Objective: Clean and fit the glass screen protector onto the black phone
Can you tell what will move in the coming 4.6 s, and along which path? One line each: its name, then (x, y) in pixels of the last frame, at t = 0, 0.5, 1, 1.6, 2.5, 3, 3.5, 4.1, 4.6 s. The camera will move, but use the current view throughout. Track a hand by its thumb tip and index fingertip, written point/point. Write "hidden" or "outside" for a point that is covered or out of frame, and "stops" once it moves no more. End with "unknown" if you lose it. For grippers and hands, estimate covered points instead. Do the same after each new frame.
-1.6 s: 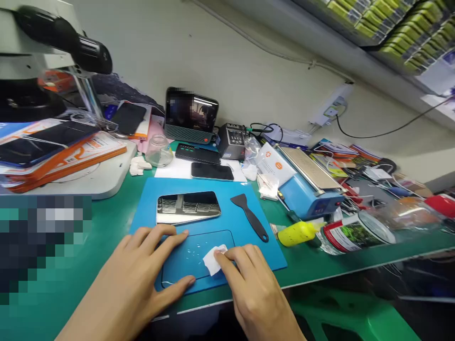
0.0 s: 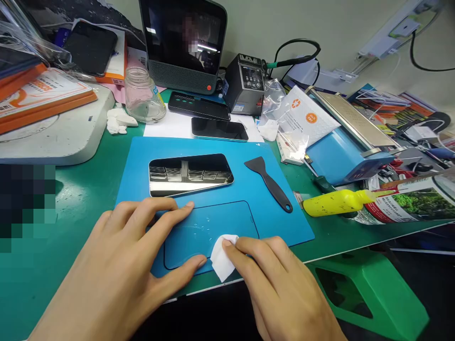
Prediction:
white cleaning wipe: (223, 258) (209, 219) (216, 231) (201, 227) (188, 216) (190, 233) (217, 219) (185, 229) (189, 257)
black-edged glass screen protector: (211, 235) (207, 234) (207, 235) (203, 232) (196, 233) (201, 232) (206, 233) stops
left hand: (198, 253)/(191, 208) (198, 249)/(191, 207) (189, 258)/(191, 206) (174, 256)/(180, 207) (176, 252)/(178, 201) (180, 253)/(185, 202) (179, 258)/(182, 202) (180, 254)/(181, 200) (182, 263)/(182, 201)
right hand: (252, 262)/(225, 240) (227, 224)/(210, 214) (235, 232)/(215, 222) (217, 228)/(202, 222) (205, 219)/(191, 208) (210, 239)/(193, 225) (234, 225)/(213, 219) (195, 239)/(187, 227) (209, 262)/(193, 250)

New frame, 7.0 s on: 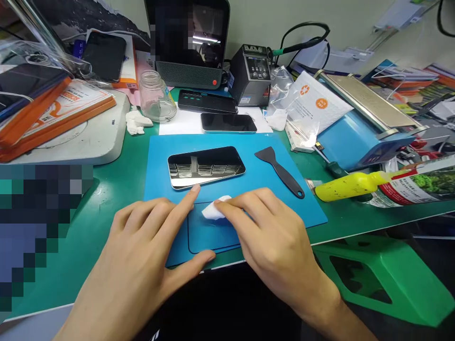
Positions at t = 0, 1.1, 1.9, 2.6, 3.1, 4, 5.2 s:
white cleaning wipe: (215, 208) (223, 211) (229, 211) (259, 228) (254, 228) (259, 222) (259, 210)
left hand: (206, 244)/(198, 189) (199, 240)/(204, 202) (197, 241)/(203, 204) (200, 242)/(204, 204) (200, 247)/(204, 204) (194, 244)/(202, 203) (198, 247)/(203, 203)
right hand: (235, 210)/(220, 202) (232, 216)/(225, 208) (237, 218)/(232, 209) (276, 229)/(255, 223) (270, 233)/(253, 223) (279, 224)/(258, 218) (284, 216)/(264, 212)

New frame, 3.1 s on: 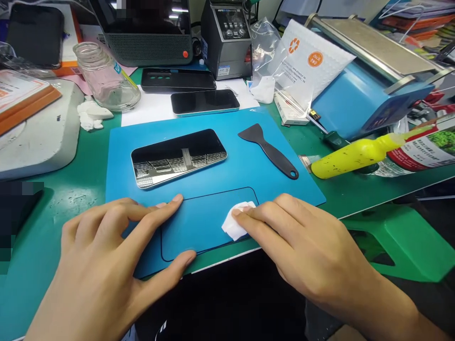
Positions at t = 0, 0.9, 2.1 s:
white cleaning wipe: (237, 221) (243, 213) (241, 199)
right hand: (254, 226)/(237, 214) (265, 213)/(243, 207) (270, 203)/(248, 200)

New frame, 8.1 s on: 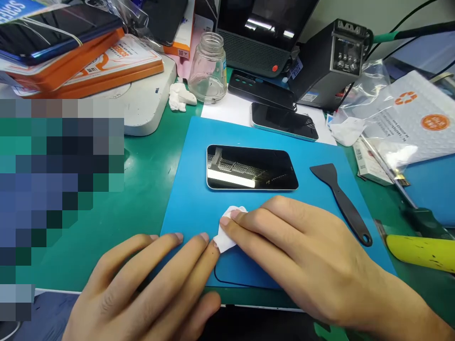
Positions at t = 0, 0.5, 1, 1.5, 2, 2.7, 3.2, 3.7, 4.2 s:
white cleaning wipe: (228, 229) (234, 231) (274, 243) (324, 261) (359, 245) (232, 244) (290, 273) (338, 290) (366, 289)
black-edged glass screen protector: (256, 260) (261, 264) (271, 262) (269, 261) (268, 261) (259, 268) (271, 265) (252, 257) (274, 267)
left hand: (200, 278)/(213, 258) (206, 260)/(218, 254) (209, 281)/(222, 251) unknown
right hand: (249, 240)/(232, 234) (261, 244)/(244, 248) (317, 269)/(277, 253) (360, 282)/(324, 257) (379, 247)/(351, 240) (250, 277)/(236, 253) (322, 295)/(288, 265) (375, 318)/(332, 283) (398, 290)/(360, 280)

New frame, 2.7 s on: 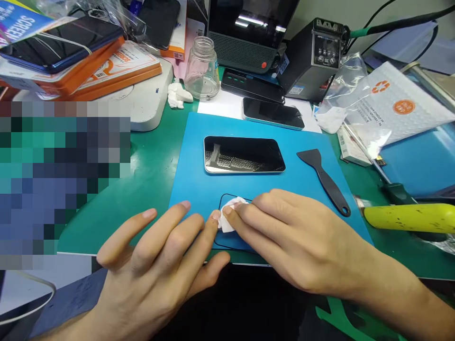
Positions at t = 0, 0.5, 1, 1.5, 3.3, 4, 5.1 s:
white cleaning wipe: (230, 214) (277, 233) (317, 246) (338, 241) (418, 269) (236, 244) (320, 230)
black-edged glass screen protector: (252, 232) (264, 232) (250, 233) (266, 233) (268, 235) (271, 220) (278, 213)
left hand: (215, 244)/(218, 220) (212, 248)/(221, 217) (185, 245)/(202, 215) (215, 253)/(215, 210) (227, 241)/(236, 180) (226, 228)/(245, 179) (245, 231)/(251, 179)
right hand: (244, 234)/(233, 222) (301, 245)/(276, 229) (344, 261)/(313, 242) (363, 241)/(332, 234) (422, 254)/(405, 254) (255, 244)/(237, 236) (341, 230)/(307, 225)

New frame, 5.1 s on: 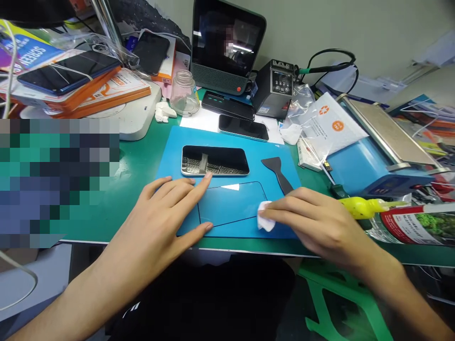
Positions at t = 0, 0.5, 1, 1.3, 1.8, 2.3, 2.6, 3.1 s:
white cleaning wipe: (265, 216) (261, 215) (271, 204) (242, 191) (266, 186) (207, 194) (211, 191) (263, 191)
left hand: (209, 219)/(213, 177) (214, 225)/(221, 180) (207, 224)/(217, 181) (202, 228)/(209, 184) (211, 224)/(215, 181) (211, 221)/(203, 160) (211, 218)/(209, 166) (213, 216)/(214, 176)
right hand: (277, 215)/(257, 213) (276, 220)/(260, 215) (295, 209)/(272, 203) (256, 191)/(243, 190) (281, 187)/(267, 188) (222, 195)/(210, 193) (217, 196)/(212, 194) (279, 195)/(259, 192)

